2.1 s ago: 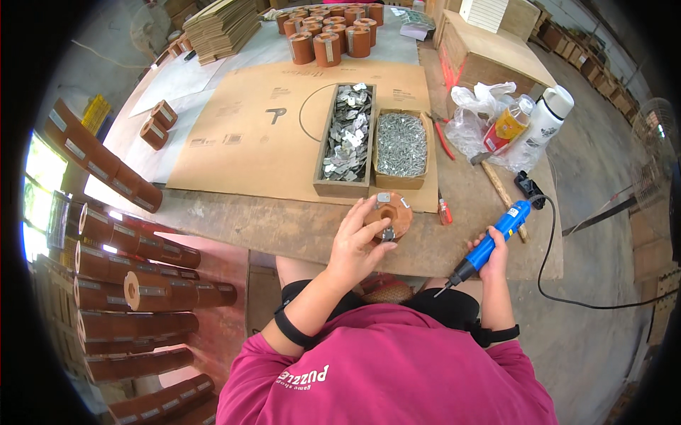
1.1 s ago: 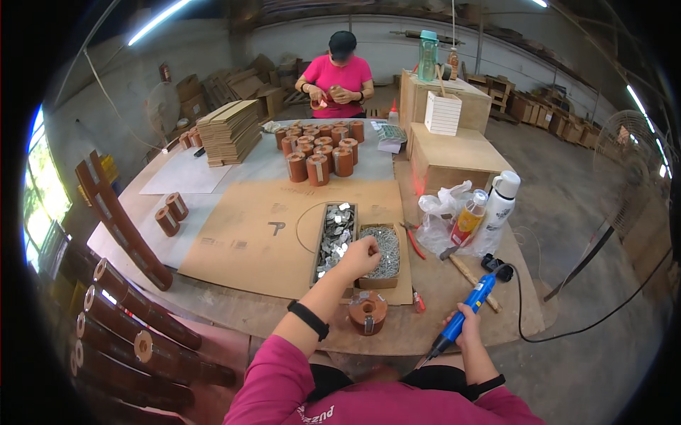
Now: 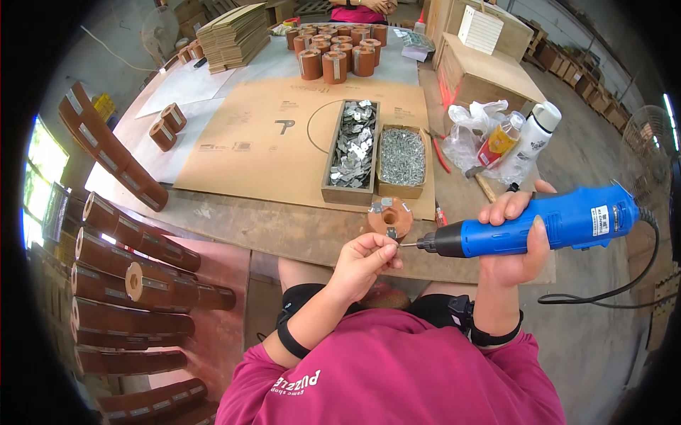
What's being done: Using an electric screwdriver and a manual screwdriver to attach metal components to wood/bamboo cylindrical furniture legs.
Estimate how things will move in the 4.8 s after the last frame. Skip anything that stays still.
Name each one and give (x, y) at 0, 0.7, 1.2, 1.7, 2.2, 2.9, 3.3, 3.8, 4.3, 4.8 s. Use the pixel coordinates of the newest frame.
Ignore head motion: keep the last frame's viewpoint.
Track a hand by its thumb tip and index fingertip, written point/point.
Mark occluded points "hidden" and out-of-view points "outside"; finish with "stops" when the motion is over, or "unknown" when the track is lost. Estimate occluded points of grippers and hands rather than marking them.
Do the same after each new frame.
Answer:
blue electric screwdriver: (537, 226) (506, 150) (462, 131) (440, 128) (439, 125) (444, 131) (504, 159) (508, 229) (491, 241) (492, 243)
small silver screw: (400, 245) (402, 230) hidden hidden hidden hidden hidden hidden hidden hidden
left hand: (388, 247)/(392, 246) (396, 237)/(397, 227) (379, 234)/(391, 224) (399, 245)/(389, 218) (397, 243)/(389, 222) (397, 244)/(389, 225) (393, 244)/(390, 223) (380, 244)/(381, 224) (383, 246)/(386, 225) (395, 244)/(399, 232)
right hand: (541, 226)/(538, 175) (478, 160)/(478, 116) (409, 164)/(423, 126) (397, 163)/(406, 134) (398, 157)/(403, 141) (402, 160)/(409, 138) (484, 159)/(486, 137) (508, 215)/(506, 214) (495, 226)/(491, 230) (497, 227)/(491, 232)

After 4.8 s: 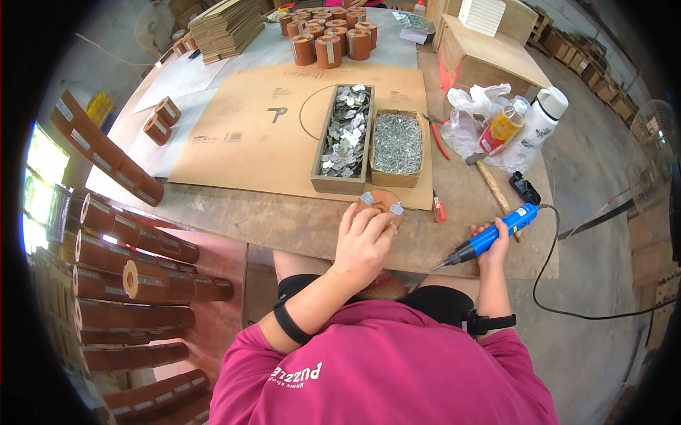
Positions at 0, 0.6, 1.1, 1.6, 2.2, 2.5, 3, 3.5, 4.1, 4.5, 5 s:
blue electric screwdriver: (493, 235) (493, 234) (526, 213) (580, 237) (582, 241) (585, 240) (601, 239) (587, 213) (536, 191) (532, 197) (513, 180)
small silver screw: hidden hidden hidden hidden hidden hidden hidden hidden (389, 214) (387, 229) (398, 232)
left hand: (388, 237)/(391, 225) (367, 230)/(377, 226) (381, 242)/(382, 221) (391, 245)/(386, 223) (386, 245)/(384, 225) (390, 175)/(386, 157) (381, 159)/(387, 157) (394, 161)/(393, 156) (381, 213)/(385, 214) (379, 229)/(384, 233) (387, 237)/(392, 228)
right hand: (498, 219)/(492, 223) (499, 218)/(493, 223) (540, 198)/(529, 185) (613, 228)/(600, 183) (607, 235)/(601, 189) (604, 233)/(603, 189) (604, 236)/(614, 193) (591, 210)/(599, 166) (554, 197)/(558, 128) (547, 211)/(549, 129) (453, 193)/(486, 127)

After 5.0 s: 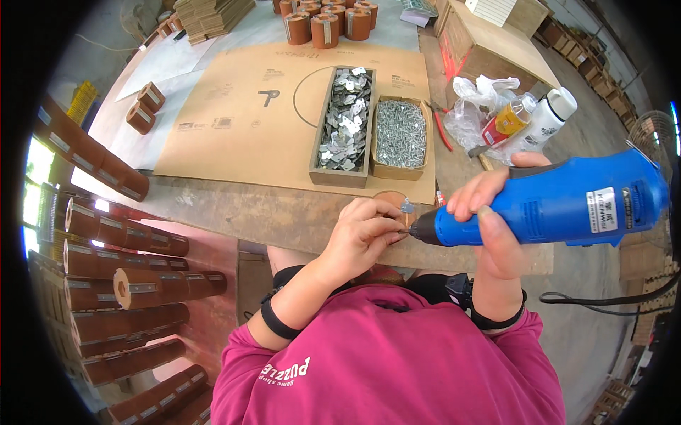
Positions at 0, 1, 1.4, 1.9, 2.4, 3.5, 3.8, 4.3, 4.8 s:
blue electric screwdriver: (543, 207) (443, 169) (419, 155) (424, 152) (502, 176) (505, 193) (483, 200) (459, 190) (459, 190)
brown cylindrical furniture leg: (392, 211) (391, 216) (392, 215) (393, 216) (390, 217) (389, 217) (387, 217) (369, 216) (359, 220)
red-handled manual screwdriver: (439, 197) (439, 197) (439, 197) (439, 197) (439, 197) (439, 197) (439, 197) (441, 205) (453, 208)
left hand: (391, 236)/(397, 228) (401, 247)/(392, 220) (401, 244)/(391, 225) (399, 244)/(391, 225) (397, 243)/(391, 222) (393, 244)/(381, 206) (382, 244)/(382, 222) (381, 239)/(371, 220) (357, 251)/(358, 231)
right hand: (481, 214)/(520, 143) (412, 203)/(439, 157) (410, 203)/(422, 174) (410, 199)/(422, 171) (489, 183)/(505, 142) (480, 200)/(493, 175) (465, 204)/(484, 184) (441, 215)/(449, 188) (453, 211)/(455, 200)

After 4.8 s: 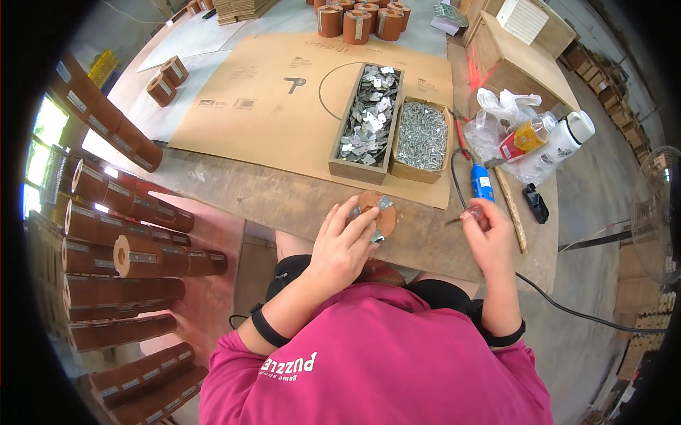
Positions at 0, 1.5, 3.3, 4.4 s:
red-handled manual screwdriver: (468, 215) (464, 226) (401, 202) (397, 211)
left hand: (368, 246)/(372, 226) (371, 245)/(366, 227) (383, 246)/(390, 225) (385, 249)/(388, 230)
right hand: (466, 218)/(470, 208) (499, 215)/(488, 201) (411, 214)/(422, 221) (393, 242)/(398, 229)

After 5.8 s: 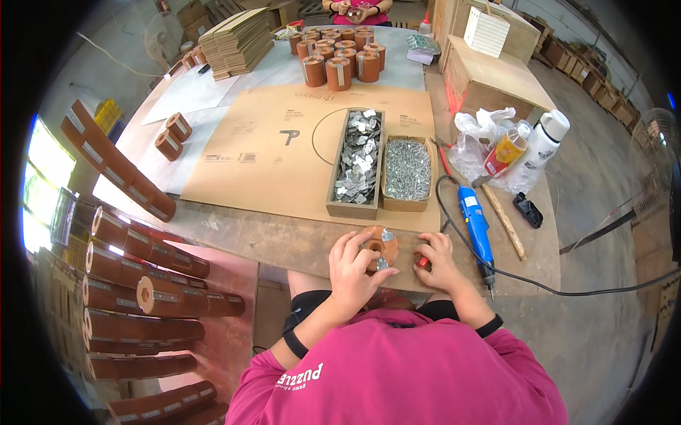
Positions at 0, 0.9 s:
left hand: (390, 270)/(376, 253) (370, 276)/(347, 256)

